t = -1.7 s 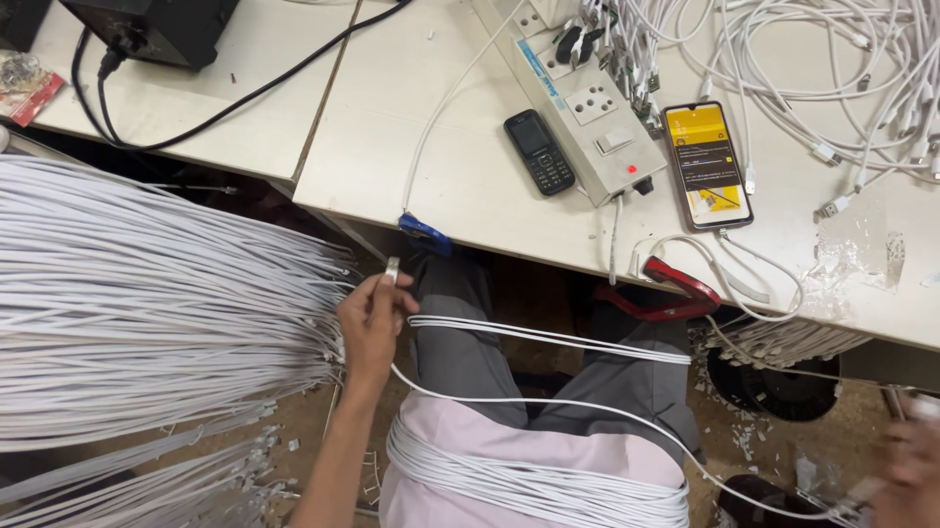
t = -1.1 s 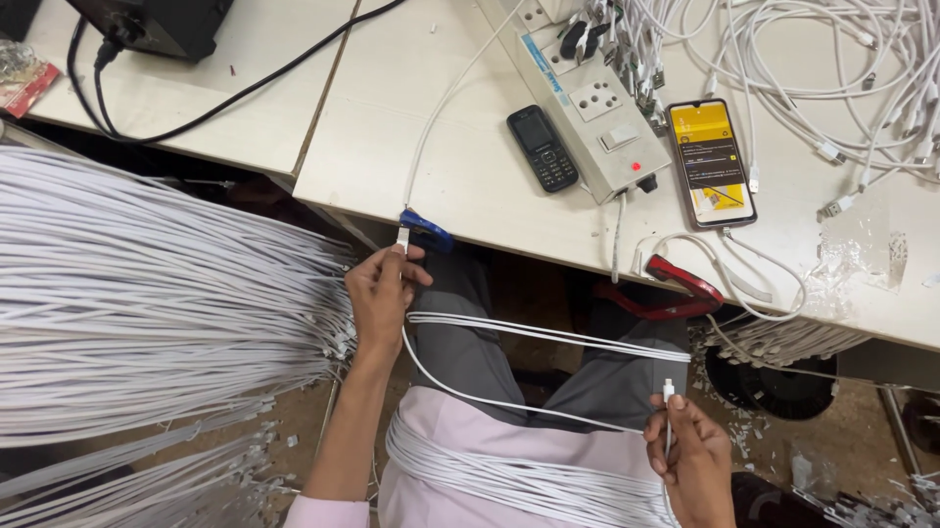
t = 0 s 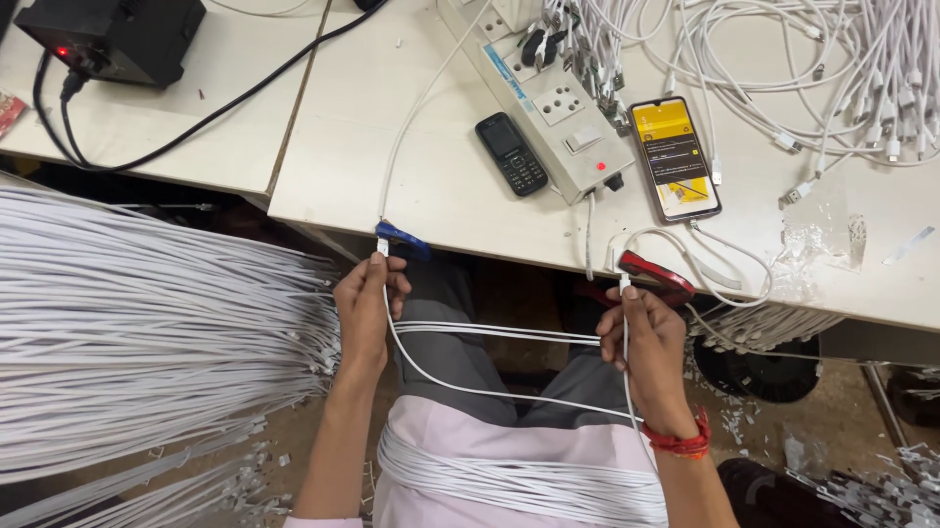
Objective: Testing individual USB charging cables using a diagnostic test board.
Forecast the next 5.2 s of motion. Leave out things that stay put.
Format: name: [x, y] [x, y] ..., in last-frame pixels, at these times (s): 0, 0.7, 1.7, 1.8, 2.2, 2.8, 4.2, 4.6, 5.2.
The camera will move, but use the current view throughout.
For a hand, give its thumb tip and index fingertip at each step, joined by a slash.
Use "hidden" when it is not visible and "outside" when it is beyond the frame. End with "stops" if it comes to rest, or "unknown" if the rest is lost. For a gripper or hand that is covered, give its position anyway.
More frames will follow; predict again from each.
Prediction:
white USB cable: [590, 408] [586, 409] [585, 408] [585, 408] [582, 405] [582, 405] [579, 400] [572, 388] [553, 329]
left hand: [377, 255]/[401, 267] [377, 257]/[400, 269] [380, 271]/[405, 285] [381, 271]/[405, 284] [377, 270]/[405, 284] [376, 271]/[407, 286] [373, 262]/[397, 267] [322, 304]/[347, 305] [113, 384]/[163, 364]
right hand: [630, 288]/[609, 297] [627, 285]/[607, 295] [627, 285]/[600, 293] [627, 286]/[598, 295] [625, 293]/[597, 305] [624, 295]/[601, 316] [623, 299]/[603, 321] [607, 330]/[588, 357] outside/[939, 408]

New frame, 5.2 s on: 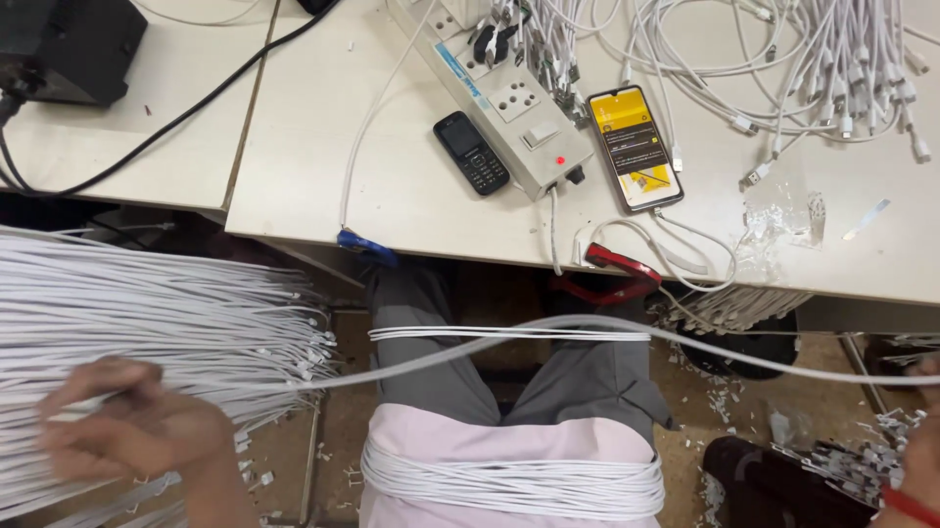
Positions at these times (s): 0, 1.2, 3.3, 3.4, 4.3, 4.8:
white USB cable: hidden hidden [627, 450] [603, 461] [536, 461] [537, 458]
left hand: [66, 411]/[122, 386] [413, 398]/[424, 397] [344, 326]/[360, 318] [368, 309]/[376, 305] [359, 267]/[375, 271] [361, 261]/[369, 267]
right hand: [938, 377]/[915, 384] [502, 487]/[511, 469] [895, 400]/[925, 381] [788, 365]/[824, 333] [596, 384]/[574, 391] [590, 380]/[568, 390]

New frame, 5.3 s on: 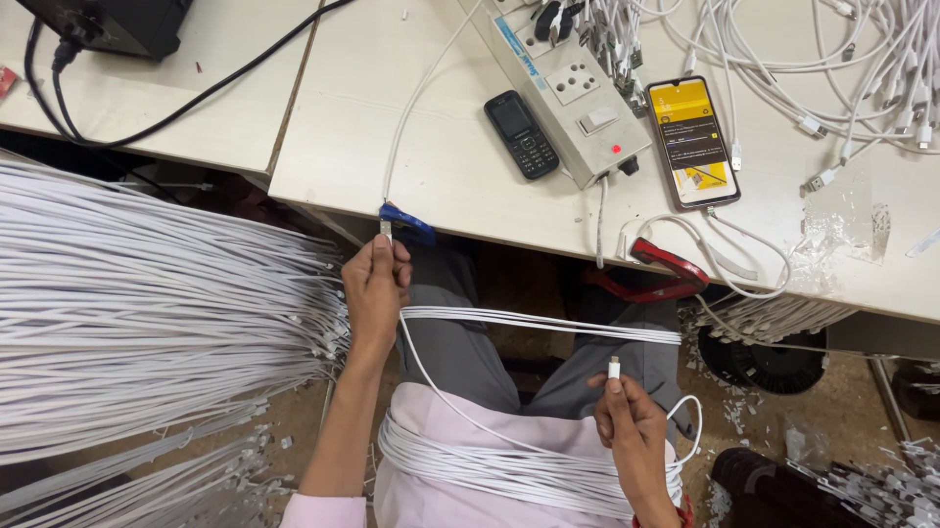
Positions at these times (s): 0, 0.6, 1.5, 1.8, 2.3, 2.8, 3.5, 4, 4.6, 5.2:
left hand: [378, 236]/[405, 259] [381, 223]/[406, 246] [375, 227]/[404, 251] [376, 228]/[402, 249] [374, 233]/[402, 239] [374, 234]/[402, 241] [372, 234]/[396, 247] [372, 236]/[396, 253] [373, 236]/[395, 256] [360, 271]/[378, 284]
right hand: [614, 381]/[589, 387] [630, 320]/[604, 333] [631, 275]/[607, 291] [633, 268]/[610, 288] [631, 267]/[606, 286] [631, 270]/[602, 289] [629, 280]/[595, 297] [629, 281]/[595, 299] [630, 282]/[601, 307] [618, 350]/[592, 369]

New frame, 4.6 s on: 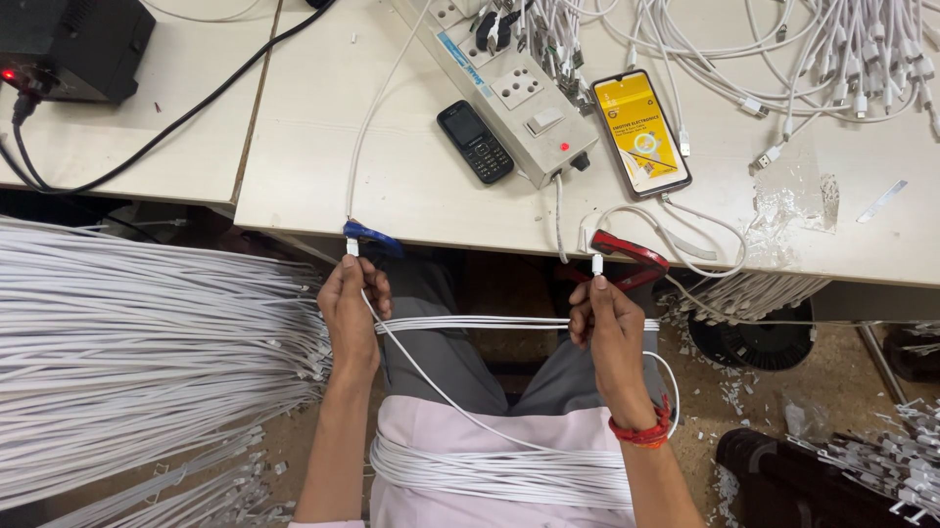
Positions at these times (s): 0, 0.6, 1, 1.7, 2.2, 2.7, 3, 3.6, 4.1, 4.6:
white USB cable: [532, 446] [539, 447] [519, 378] [515, 301] stops
white USB cable: hidden hidden hidden hidden hidden [532, 445] [617, 435] [632, 404] [602, 402] [567, 397]
left hand: [348, 255]/[372, 273] [340, 291]/[358, 302] [16, 443]/[107, 415] [360, 377]/[367, 371] [410, 395]/[422, 396] [356, 428]/[377, 431] [306, 394]/[332, 407] [308, 310]/[327, 317] [370, 275]/[377, 273] [364, 251]/[376, 249]
right hand: [601, 277]/[577, 304] [597, 344]/[575, 366] outside/[910, 356] [678, 380]/[680, 381] [509, 469]/[514, 456] [604, 448]/[618, 433] [815, 405]/[821, 426] [893, 406]/[880, 401] [762, 369]/[745, 341] [606, 375]/[580, 387]

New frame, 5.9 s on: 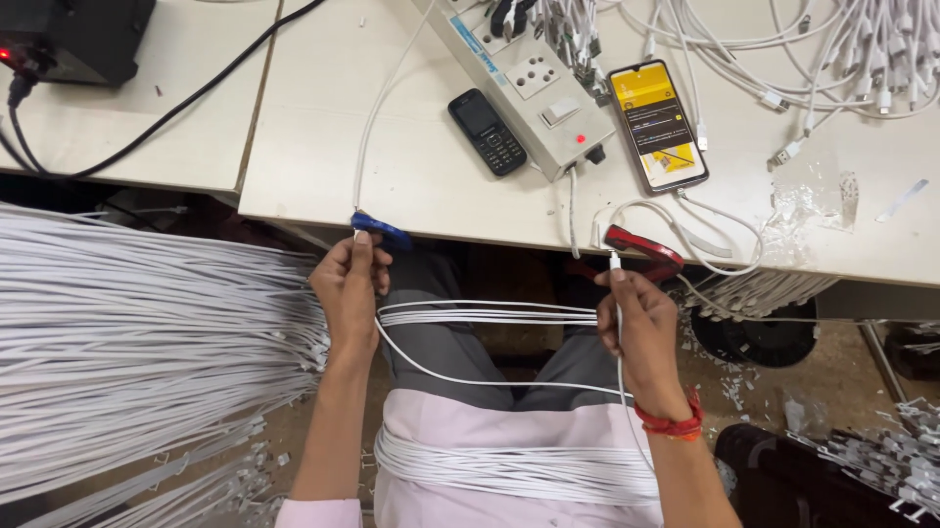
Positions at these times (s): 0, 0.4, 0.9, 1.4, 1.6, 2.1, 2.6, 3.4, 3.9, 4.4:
white USB cable: [587, 387] [584, 385] [583, 389] [601, 389] [601, 389] [601, 389] [601, 389] [584, 377] [579, 373] [574, 371]
left hand: [364, 234]/[381, 242] [363, 233]/[381, 243] [364, 235]/[382, 245] [377, 309]/[381, 294] [422, 339]/[397, 307] [414, 310]/[399, 296] [329, 264]/[368, 264] [351, 243]/[369, 263] stops
right hand: [618, 273]/[598, 284] [608, 268]/[589, 280] [609, 263]/[589, 274] [614, 332]/[631, 298] [618, 336]/[632, 312] [630, 344]/[641, 327] [626, 279]/[593, 286] [612, 267]/[593, 291] stops

